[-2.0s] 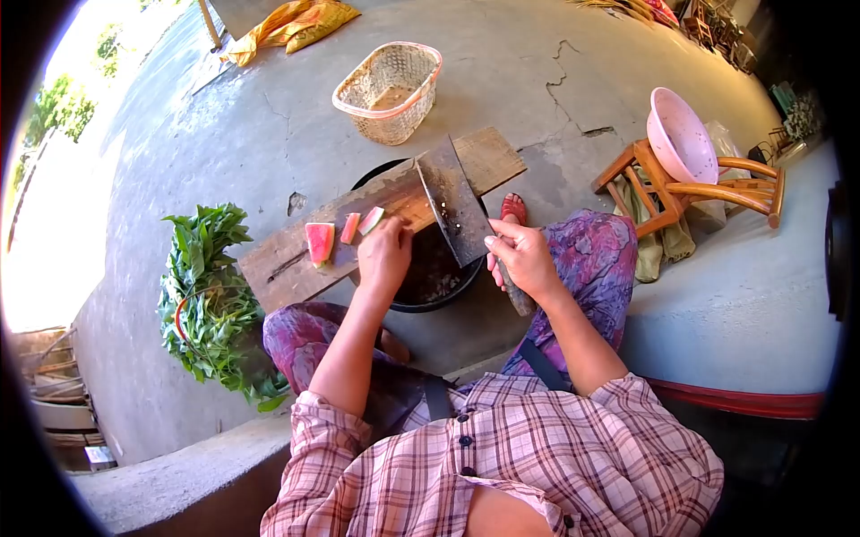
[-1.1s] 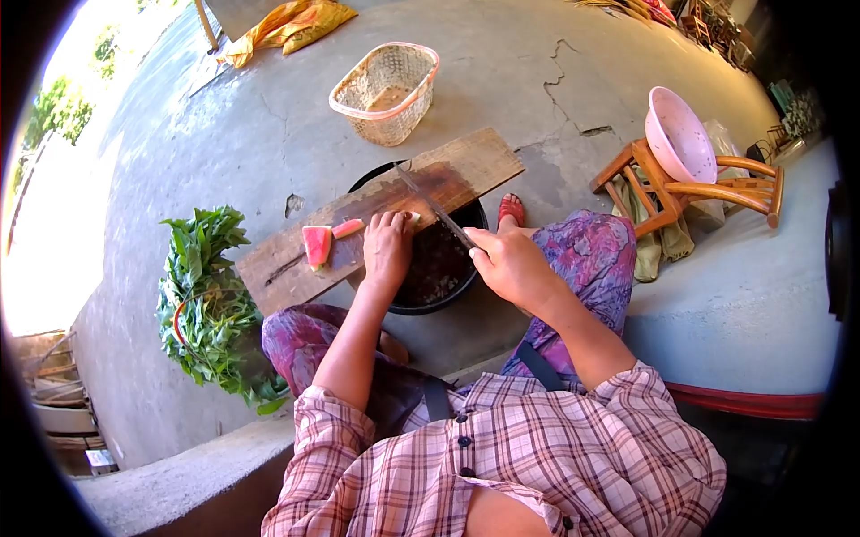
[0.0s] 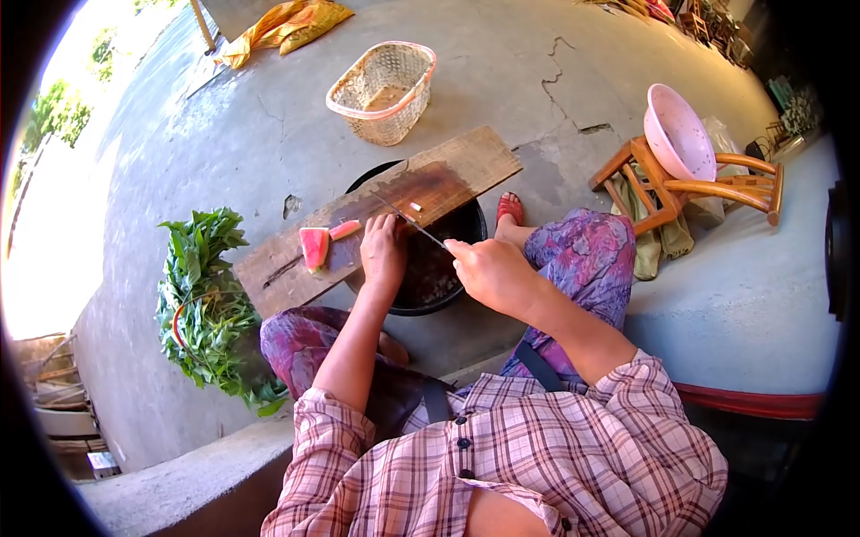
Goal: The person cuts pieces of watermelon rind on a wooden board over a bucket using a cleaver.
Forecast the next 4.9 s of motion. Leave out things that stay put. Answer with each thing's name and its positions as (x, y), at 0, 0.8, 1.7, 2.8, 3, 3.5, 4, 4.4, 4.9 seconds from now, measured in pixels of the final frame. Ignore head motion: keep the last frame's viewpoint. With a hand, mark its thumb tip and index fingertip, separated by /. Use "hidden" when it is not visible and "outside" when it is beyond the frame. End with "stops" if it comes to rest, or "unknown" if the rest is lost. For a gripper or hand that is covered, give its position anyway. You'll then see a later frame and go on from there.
metal cleaver: (414, 224) (402, 220) (407, 210) (399, 224) (402, 215) (398, 229) (402, 230) (396, 220) (435, 206)
left hand: (403, 228)/(398, 220) (400, 233)/(398, 222) (396, 235)/(395, 226) (392, 236)/(392, 231) (392, 235)/(391, 230) (390, 237)/(390, 232) (389, 242)/(387, 233) (391, 240)/(389, 232) (412, 220)/(403, 191)
right hand: (459, 263)/(455, 246) (446, 258)/(441, 244) (447, 247)/(441, 231) (442, 259)/(435, 245) (440, 252)/(433, 236) (440, 264)/(435, 248) (447, 269)/(440, 251) (434, 257)/(425, 241) (471, 248)/(463, 226)

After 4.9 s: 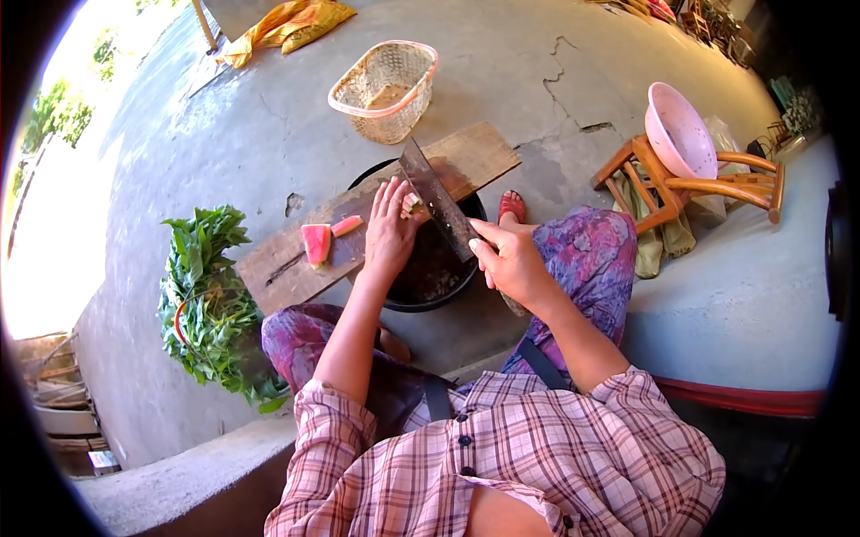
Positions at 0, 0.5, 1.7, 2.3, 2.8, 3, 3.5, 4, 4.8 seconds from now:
metal cleaver: (437, 201) (447, 201) (446, 212) (447, 211) (446, 210) (443, 206) (434, 226) (432, 217) (427, 226)
thin watermelon rind slice: (410, 204) (428, 247) hidden hidden hidden hidden hidden hidden hidden
thin watermelon rind slice: (347, 224) (347, 224) hidden (387, 210) (416, 215) (419, 215) (418, 213) (417, 216) (410, 216)
left hand: (413, 216)/(405, 187) (421, 231)/(423, 222) (355, 224)/(354, 213) (386, 210)/(376, 211) (413, 219)/(411, 208) (410, 220)/(405, 208) (415, 222)/(412, 213) stops
right hand: (472, 243)/(465, 221) (481, 242)/(473, 223) (477, 243)/(465, 225) (477, 245)/(471, 228) (478, 245)/(469, 228) (475, 249)/(472, 229) (472, 263)/(466, 243) (471, 258)/(465, 238) (467, 261)/(459, 245)

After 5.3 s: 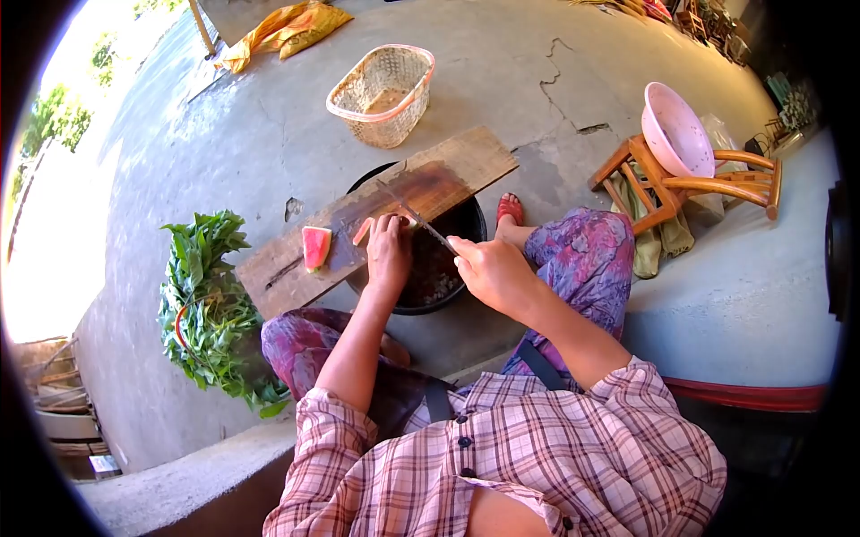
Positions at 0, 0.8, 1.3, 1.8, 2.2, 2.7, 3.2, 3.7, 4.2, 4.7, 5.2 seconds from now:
metal cleaver: (419, 220) (419, 230) (416, 219) (409, 221) (419, 232) (424, 219) (443, 215) (437, 228) (452, 212) (441, 215) (417, 226)
thin watermelon rind slice: (361, 231) (361, 231) (361, 231) (361, 231) (361, 231) (361, 231) (361, 231) (361, 231) (361, 231) (378, 218) (398, 223)
left hand: (405, 227)/(403, 222) (404, 230)/(401, 224) (400, 233)/(400, 226) (400, 231)/(399, 225) (400, 232)/(399, 227) (404, 236)/(400, 230) (418, 239)/(420, 226) (386, 212)/(408, 207) (422, 247)/(426, 238) (379, 223)/(371, 222) (393, 230)/(394, 219)
right hand: (459, 260)/(454, 239) (461, 271)/(457, 253) (455, 258)/(450, 243) (445, 258)/(441, 242) (457, 270)/(451, 256) (453, 254)/(446, 237) (476, 258)/(470, 238) (480, 250)/(467, 246) (483, 243)/(476, 228) (473, 249)/(465, 230) (459, 264)/(452, 244)

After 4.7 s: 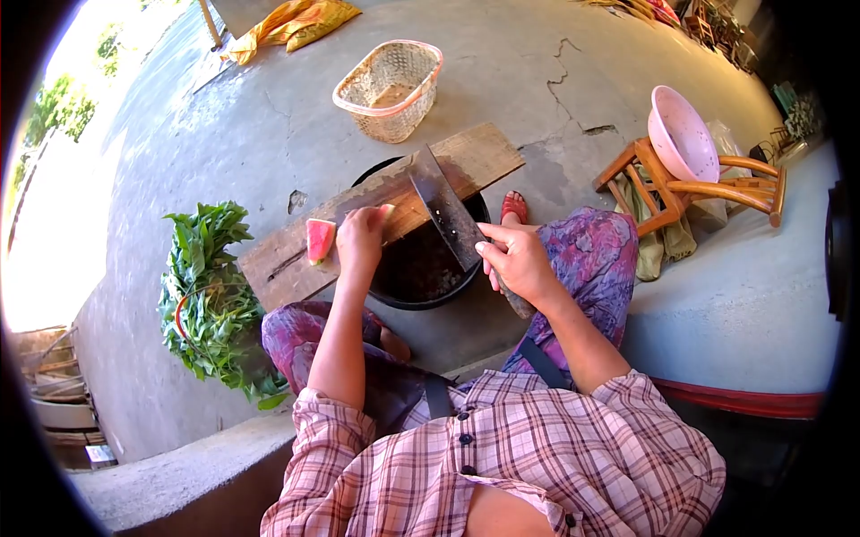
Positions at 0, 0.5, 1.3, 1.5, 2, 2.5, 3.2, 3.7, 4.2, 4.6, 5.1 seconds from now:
metal cleaver: (447, 209) (423, 220) (409, 218) (421, 215) (416, 214) (414, 222) (406, 221) (413, 230) (413, 228) (404, 217) (405, 229)
thin watermelon rind slice: (384, 211) (404, 216) (401, 216) (406, 215) (405, 217) (402, 218) (397, 219) (397, 221) stops
left hand: (385, 216)/(376, 215) (399, 224)/(399, 213) (401, 223)/(402, 213) (400, 222)/(399, 216) (399, 223)/(399, 216) (399, 226)/(397, 216) (398, 228)/(397, 219) (396, 232)/(395, 221) stops
right hand: (478, 245)/(470, 225) (464, 259)/(457, 239) (454, 257)/(451, 238) (462, 253)/(457, 235) (453, 248)/(451, 231) (453, 255)/(450, 245) (445, 255)/(441, 240) (451, 265)/(447, 252) (453, 265)/(448, 248) (441, 254)/(435, 239) (444, 266)/(437, 251)

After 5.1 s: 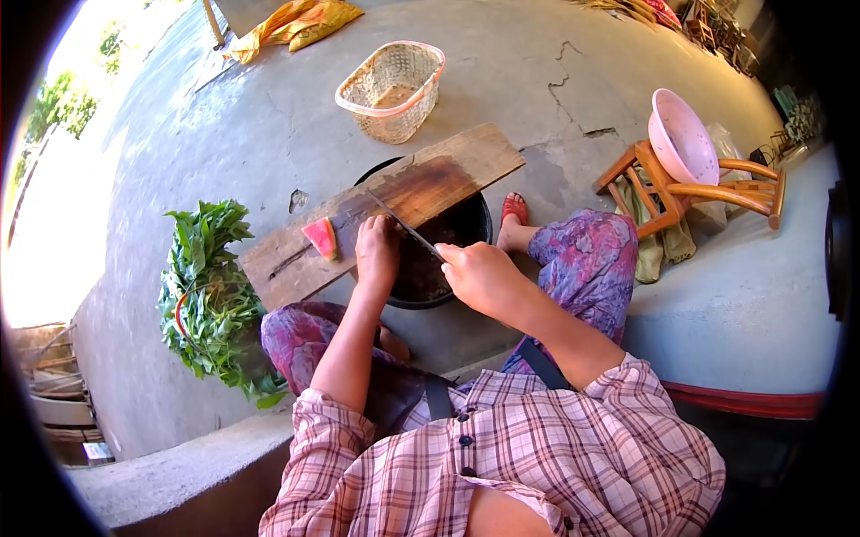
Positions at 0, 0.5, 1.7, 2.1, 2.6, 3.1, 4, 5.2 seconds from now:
metal cleaver: (407, 228) (410, 229) (442, 210) (435, 225) (452, 215) (446, 213) (409, 215) (398, 205)
watermelon rind wedge: (321, 238) (321, 238) (321, 238) (321, 238) (321, 238) (320, 232) (387, 217) (385, 218)
left hand: (392, 231)/(391, 222) (392, 234)/(390, 224) (414, 237)/(416, 231) (396, 215)/(412, 211) (429, 248)/(428, 242) (335, 233)/(301, 227) (384, 214)/(364, 208) (378, 211)/(361, 214)
right hand: (445, 265)/(439, 250) (448, 265)/(442, 252) (481, 248)/(474, 228) (481, 247)/(467, 239) (487, 244)/(480, 229) (477, 243)/(471, 224) (451, 260)/(444, 236) (437, 238)/(431, 222)

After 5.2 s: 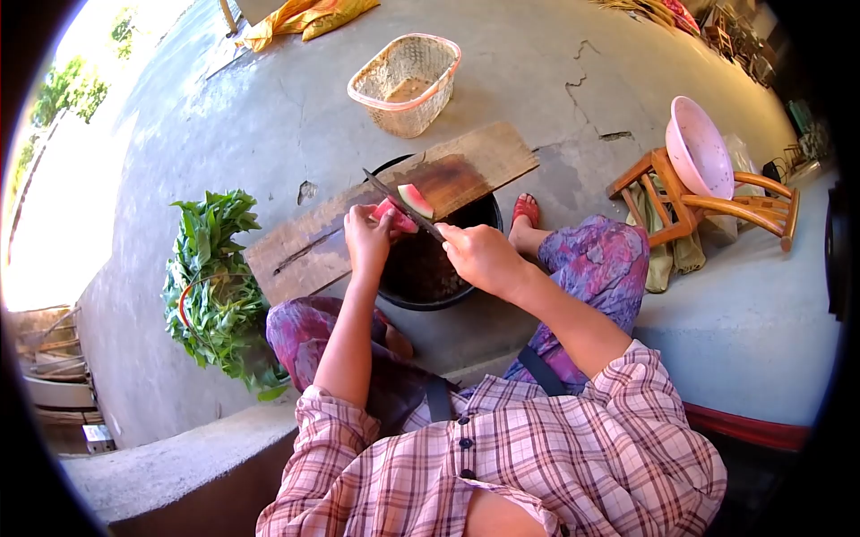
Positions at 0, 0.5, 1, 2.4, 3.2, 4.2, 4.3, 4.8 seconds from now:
metal cleaver: (407, 208) (409, 215) (399, 207) (392, 212) (393, 211) (391, 204) (388, 204) (387, 213)
right hand: (446, 244)/(441, 227) (454, 251)/(447, 236) (442, 236)/(444, 233) (436, 241)/(441, 238) (441, 244)/(438, 237) (433, 236)/(434, 234) (433, 235)/(435, 232) (434, 242)/(437, 244)

